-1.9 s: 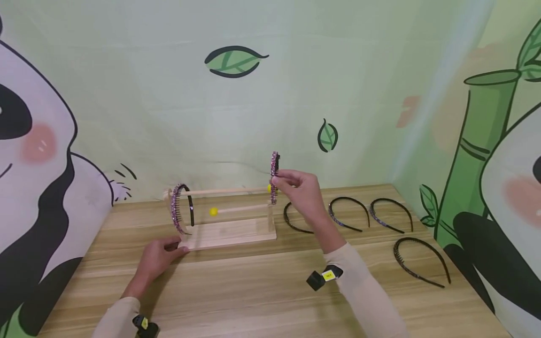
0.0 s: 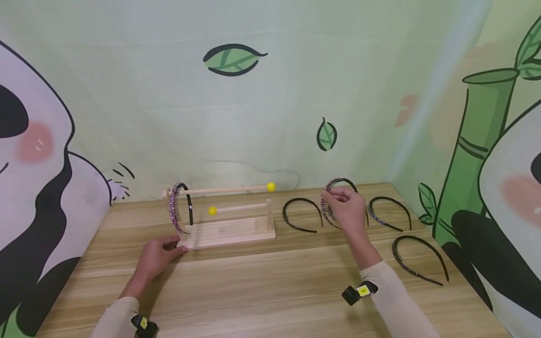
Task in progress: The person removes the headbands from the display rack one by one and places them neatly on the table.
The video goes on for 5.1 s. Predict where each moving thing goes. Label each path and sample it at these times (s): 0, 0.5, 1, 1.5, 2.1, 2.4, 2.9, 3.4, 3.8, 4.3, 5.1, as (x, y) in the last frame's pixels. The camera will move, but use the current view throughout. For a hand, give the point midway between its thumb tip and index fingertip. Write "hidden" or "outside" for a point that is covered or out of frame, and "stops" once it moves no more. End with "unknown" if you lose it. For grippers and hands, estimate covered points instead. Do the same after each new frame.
black headband with pink rhinestones: (337, 201) (356, 219) (362, 236) (365, 246) (365, 250) stops
right hand: (317, 191) (333, 205) (337, 219) (340, 227) (339, 231) (337, 233) (337, 233) (338, 234) (339, 229) (332, 214) (295, 200)

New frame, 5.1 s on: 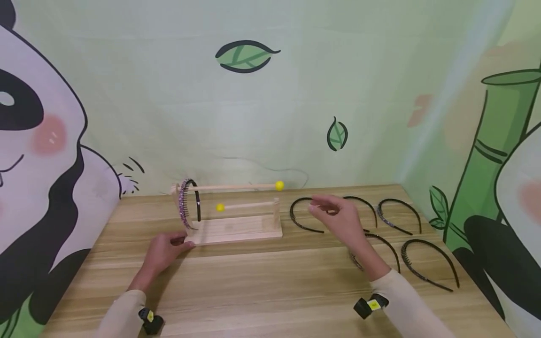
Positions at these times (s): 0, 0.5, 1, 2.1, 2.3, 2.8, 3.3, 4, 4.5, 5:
black headband with purple rhinestones: (188, 204) (188, 204) (188, 204) (188, 204) (186, 204) (186, 204) (186, 202) (192, 190) (205, 180) (219, 175)
right hand: (304, 200) (273, 194) (240, 191) (189, 198) (187, 200) (185, 201) (187, 200) (193, 191) (204, 182) (220, 176)

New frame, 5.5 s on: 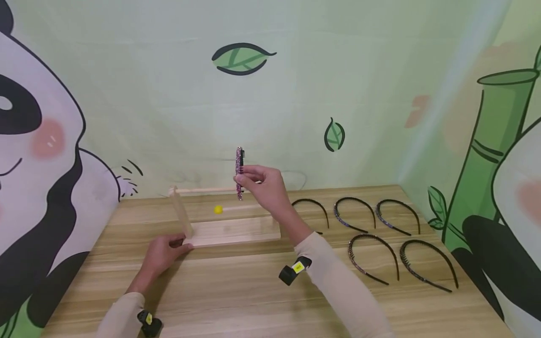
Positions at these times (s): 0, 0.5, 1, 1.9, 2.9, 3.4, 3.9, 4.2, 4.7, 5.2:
black headband with purple rhinestones: (239, 172) (261, 168) (279, 169) (295, 187) (309, 225) (313, 242) (316, 248) (317, 251) (316, 254) (317, 256)
right hand: (238, 173) (257, 169) (272, 170) (285, 181) (291, 211) (292, 224) (293, 230) (293, 233) (292, 236) (292, 240)

